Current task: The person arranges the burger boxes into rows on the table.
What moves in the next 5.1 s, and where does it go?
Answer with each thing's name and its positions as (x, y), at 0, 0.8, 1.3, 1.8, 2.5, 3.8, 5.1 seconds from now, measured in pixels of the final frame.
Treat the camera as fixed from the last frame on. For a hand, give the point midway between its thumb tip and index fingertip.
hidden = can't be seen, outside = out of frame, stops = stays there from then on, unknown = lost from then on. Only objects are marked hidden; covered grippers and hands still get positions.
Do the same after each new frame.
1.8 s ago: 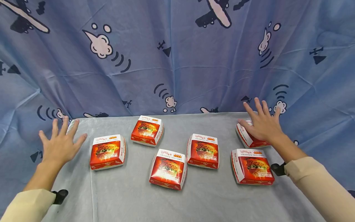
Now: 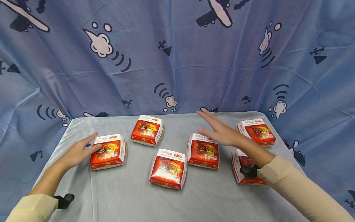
red and white burger box: (108, 152) (111, 152) (114, 152) (117, 153) (118, 156) (120, 159) (126, 163)
left hand: (107, 138) (110, 141) (114, 142) (116, 143) (119, 146) (122, 147) (127, 152)
right hand: (203, 120) (182, 129) (169, 136) (158, 141) (141, 148) (140, 158) (139, 161)

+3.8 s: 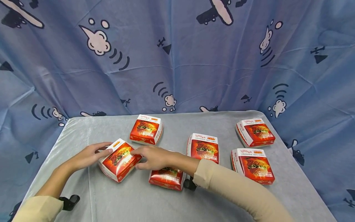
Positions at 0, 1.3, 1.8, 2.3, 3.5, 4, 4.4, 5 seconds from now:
red and white burger box: (119, 160) (124, 163) (125, 164) (125, 165) (127, 164) stops
left hand: (120, 147) (125, 153) (127, 149) (129, 152) stops

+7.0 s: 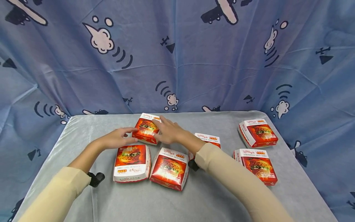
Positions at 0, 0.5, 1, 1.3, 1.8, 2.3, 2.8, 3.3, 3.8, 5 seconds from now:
left hand: (145, 134) (146, 132) (151, 132) (151, 134) (150, 131) (151, 132) (151, 132) (150, 128) (150, 130) (146, 129)
right hand: (159, 127) (159, 130) (160, 132) (161, 132) (162, 135) (160, 135) (164, 123) (165, 128) stops

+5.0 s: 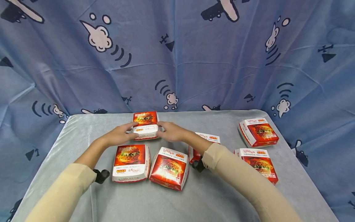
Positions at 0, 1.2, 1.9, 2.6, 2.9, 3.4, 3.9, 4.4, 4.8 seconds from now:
red and white burger box: (146, 125) (138, 128) stops
left hand: (146, 128) (138, 132) (136, 132) (136, 131) (134, 126) (155, 135) (168, 158) (168, 165) (170, 162)
right hand: (162, 127) (156, 132) (155, 133) (156, 133) (161, 132) (173, 143) (182, 150) (182, 153) (180, 149)

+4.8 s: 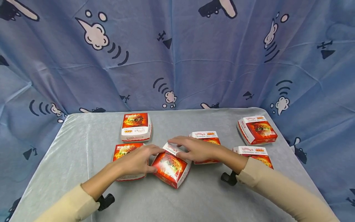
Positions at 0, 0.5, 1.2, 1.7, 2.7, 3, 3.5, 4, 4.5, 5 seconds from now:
red and white burger box: (171, 165) (174, 165) (174, 162) (174, 160) (173, 157) (173, 157) (175, 158) (174, 157) (172, 158) (171, 160)
left hand: (168, 160) (170, 157) (172, 155) (175, 157) (174, 155) (172, 156) (171, 154) (171, 151) (170, 153) (171, 155)
right hand: (178, 148) (179, 146) (183, 146) (184, 146) (182, 150) (182, 149) (182, 145) (181, 148) (182, 151) (183, 153)

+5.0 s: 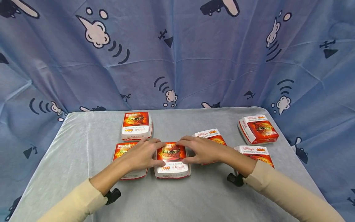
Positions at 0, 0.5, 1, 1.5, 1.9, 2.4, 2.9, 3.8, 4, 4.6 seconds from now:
left hand: (172, 154) (172, 154) (179, 146) (189, 142) (199, 141) (204, 141) (207, 145) (208, 153) (208, 152) (206, 143)
right hand: (184, 153) (187, 150) (204, 133) (218, 133) (219, 135) (221, 136) (220, 139) (218, 140) (217, 141) (216, 142)

